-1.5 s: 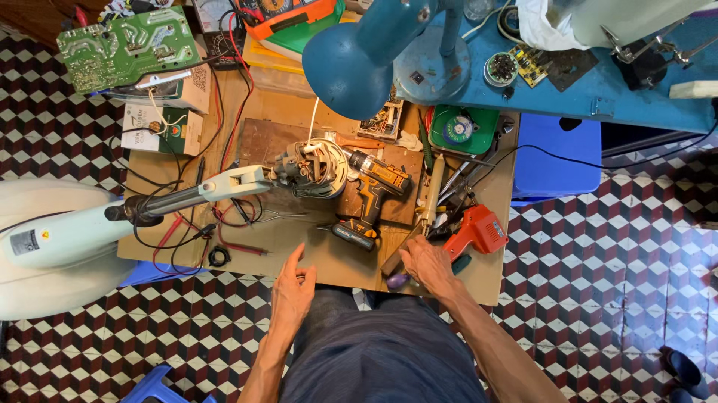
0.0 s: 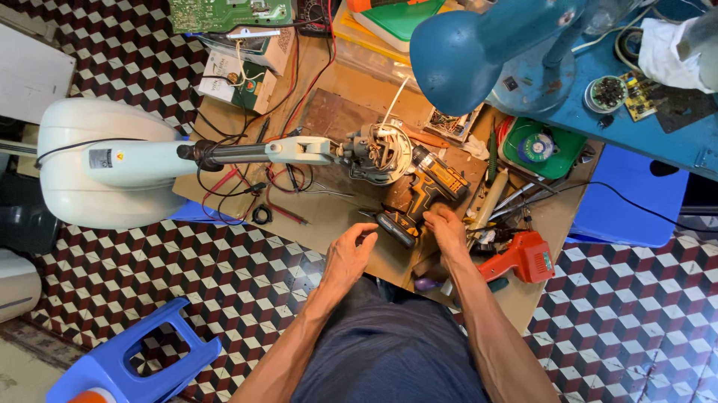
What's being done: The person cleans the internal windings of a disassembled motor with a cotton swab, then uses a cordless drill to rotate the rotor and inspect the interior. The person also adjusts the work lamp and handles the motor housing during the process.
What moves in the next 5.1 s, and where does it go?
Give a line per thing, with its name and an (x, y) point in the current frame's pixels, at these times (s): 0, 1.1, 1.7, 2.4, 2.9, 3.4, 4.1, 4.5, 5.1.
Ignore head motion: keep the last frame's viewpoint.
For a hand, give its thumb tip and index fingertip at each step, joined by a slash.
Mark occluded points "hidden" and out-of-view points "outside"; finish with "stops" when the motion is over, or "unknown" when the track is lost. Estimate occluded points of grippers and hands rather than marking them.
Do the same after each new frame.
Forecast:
yellow and black cordless drill: (430, 190) (530, 260) (512, 218) (505, 216) (505, 217) (513, 197) (509, 200) (506, 210) (507, 213)
small dark wired capacitor: hidden (356, 162) (353, 171) (351, 170) (349, 172) (350, 172) (347, 174) (347, 174) (360, 162)
left hand: (373, 234)/(373, 224) (376, 172)/(356, 141) (367, 170)/(356, 162) (364, 167)/(356, 159) (362, 167)/(354, 159) (363, 168)/(355, 161) (363, 168)/(356, 161) (364, 166)/(358, 162) (373, 165)/(366, 142)
right hand: (426, 212)/(436, 208) (518, 271)/(519, 254) (485, 231)/(485, 226) (470, 227)/(469, 221) (470, 225)/(469, 219) (483, 212)/(471, 207) (478, 213)/(468, 219) (483, 219)/(479, 213) (482, 219)/(473, 217)

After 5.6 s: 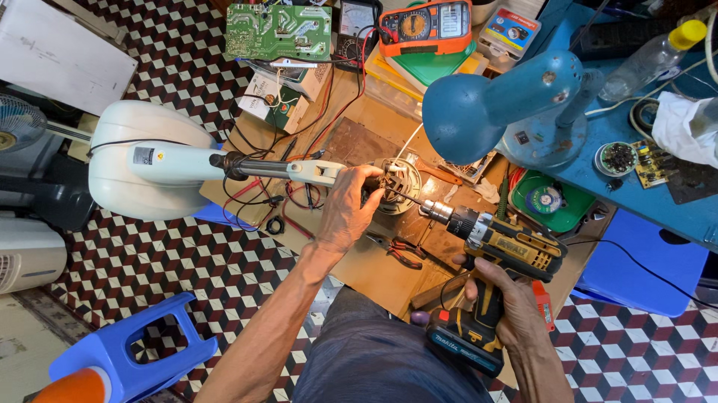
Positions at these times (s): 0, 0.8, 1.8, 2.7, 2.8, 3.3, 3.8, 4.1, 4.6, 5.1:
yellow and black cordless drill: (503, 260) (501, 253) (503, 256) (513, 271) (503, 264) (477, 240) (481, 233) stops
small dark wired capacitor: (368, 191) (359, 196) hidden (377, 196) (378, 197) (372, 202) (393, 204) (399, 218) (403, 226) (412, 235)
left hand: (382, 191)/(377, 172) (378, 192)/(368, 167) (383, 197)/(387, 184) (387, 211)/(370, 185) (387, 206)/(371, 189) (387, 202)/(374, 193) (387, 206)/(388, 204) (392, 218)/(389, 214) (398, 224)/(397, 220) (395, 218)/(409, 221)
right hand: (481, 263)/(470, 253) (486, 260)/(479, 251) (485, 259)/(477, 249) (502, 270)/(496, 263) (492, 260)/(490, 252) (478, 253)/(492, 246) (401, 209)/(401, 191) (401, 227)/(405, 215) (408, 231)/(407, 224) (422, 230)/(416, 231)

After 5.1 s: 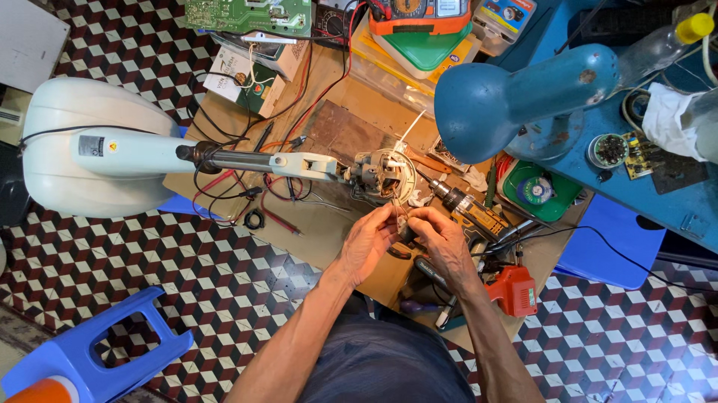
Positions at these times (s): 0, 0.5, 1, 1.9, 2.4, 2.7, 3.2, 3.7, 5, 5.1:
exposed motor head of white fan: (385, 177) (385, 177) (385, 177) (385, 177) (381, 171) (380, 175) (382, 168) (385, 163) stops
small dark wired capacitor: (404, 225) (413, 217) (408, 200) (401, 178) (408, 173) (403, 178) (403, 186) (410, 188) (391, 202) (394, 201)
left hand: (385, 207)/(400, 210) (380, 226)/(391, 232) (396, 203)/(398, 196) (356, 136)/(358, 131) (387, 135)/(391, 137) (390, 142)/(392, 147) (392, 143)/(392, 148) (393, 142)/(395, 145) (385, 211)/(386, 189) (387, 212)/(387, 189)
right hand: (414, 220)/(407, 221) (421, 215)/(416, 207) (420, 201)/(417, 194) (396, 176)/(402, 180) (396, 180)/(402, 181) (393, 190)/(398, 188) (394, 194)/(397, 197) (403, 191)/(399, 195) (408, 208)/(402, 197) (410, 205)/(403, 197)

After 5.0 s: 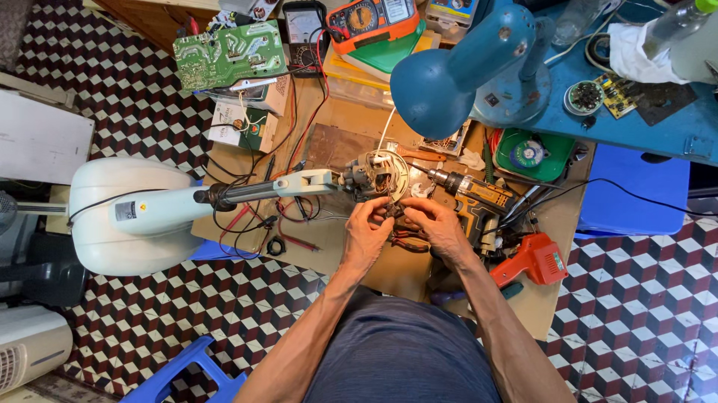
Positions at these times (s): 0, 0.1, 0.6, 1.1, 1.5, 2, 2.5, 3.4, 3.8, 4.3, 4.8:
small dark wired capacitor: (394, 209) (396, 208) (405, 209) (410, 193) (409, 197) (407, 196) (405, 195) (407, 197) (403, 196) (400, 198) (394, 210)
left hand: (391, 219)/(387, 198) (392, 219)/(387, 199) (403, 218)/(390, 193) (401, 201)/(413, 188) (400, 205)/(410, 191) (395, 205)/(408, 196) (391, 203)/(403, 193) (394, 207)/(406, 194) (391, 206)/(402, 194) (389, 203)/(398, 191) (363, 280)/(361, 267)
right hand: (410, 211)/(403, 203) (412, 208)/(404, 202) (417, 199)/(408, 204) (427, 186)/(418, 196) (408, 196)/(412, 190) (426, 184)/(410, 194) (422, 187)/(408, 195) (407, 202)/(404, 194) (407, 204)/(405, 191) (406, 202)/(404, 189) (428, 225)/(433, 208)

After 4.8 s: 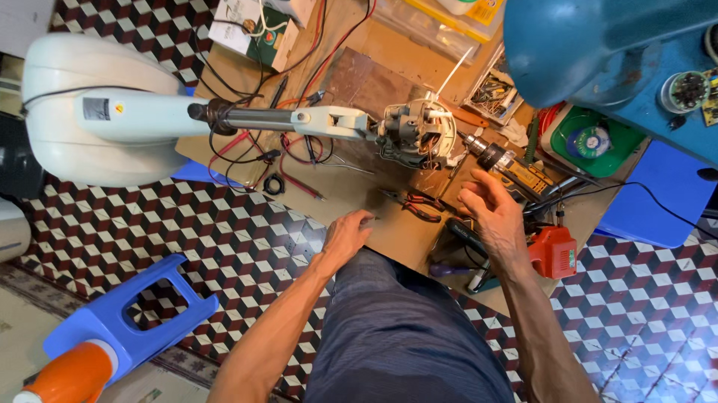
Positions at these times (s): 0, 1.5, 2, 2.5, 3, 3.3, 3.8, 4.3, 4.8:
small dark wired capacitor: (431, 163) (431, 163) (431, 163) (454, 147) (439, 140) (440, 145) (446, 154) stops
left hand: (370, 228)/(370, 214) (422, 46)/(420, 44) outside/(405, 13) (410, 84)/(422, 74) (431, 137)/(436, 134) (441, 130)/(444, 132) (439, 125)/(445, 129) (440, 127)/(443, 125) (432, 127)/(441, 128)
right hand: (468, 191)/(474, 172) (428, 233)/(432, 230) (449, 195)/(435, 211) (444, 145)/(470, 130) (449, 148)/(458, 144) (440, 154)/(446, 146) (439, 161)/(445, 152) (443, 159)/(453, 149) (450, 154)/(448, 150)

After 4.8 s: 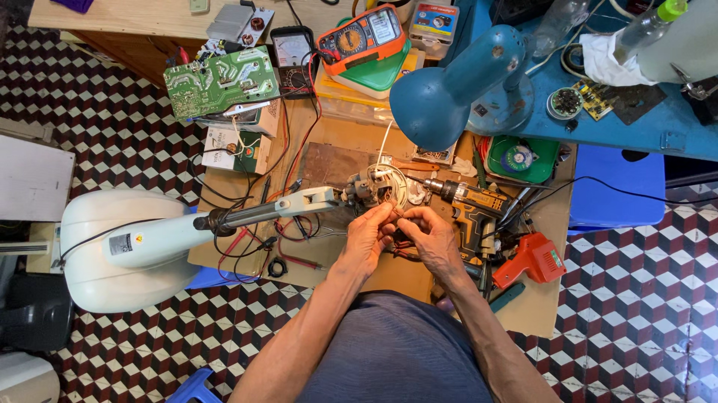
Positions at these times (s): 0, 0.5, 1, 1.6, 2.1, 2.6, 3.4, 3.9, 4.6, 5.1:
yellow and black cordless drill: (475, 210) (475, 210) (475, 210) (475, 210) (475, 210) (475, 210) (465, 212) (496, 237) (472, 305) (397, 205)
exposed motor head of white fan: (378, 188) (378, 188) (378, 188) (383, 189) (382, 189) (379, 190) (372, 198) (386, 197) (390, 206) (392, 207)
small dark wired capacitor: (404, 225) (408, 217) (405, 224) (398, 222) (396, 217) (392, 212) hidden hidden hidden hidden
left hand: (385, 206)/(392, 205) (385, 204)/(391, 203) (370, 212)/(375, 210) (376, 204)/(359, 163) (380, 215)/(372, 163) (377, 213)/(369, 163) (369, 223)/(360, 172) (376, 222)/(367, 171) (365, 226)/(363, 175) (370, 224)/(364, 194)
right hand: (402, 222)/(402, 219) (411, 221)/(410, 208) (404, 229)/(407, 217) (396, 231)/(396, 219) (396, 230)/(397, 213) (529, 274)/(533, 267) (450, 231)/(473, 227) (469, 255)/(482, 253) (423, 285)/(445, 270) (365, 219)/(386, 198)

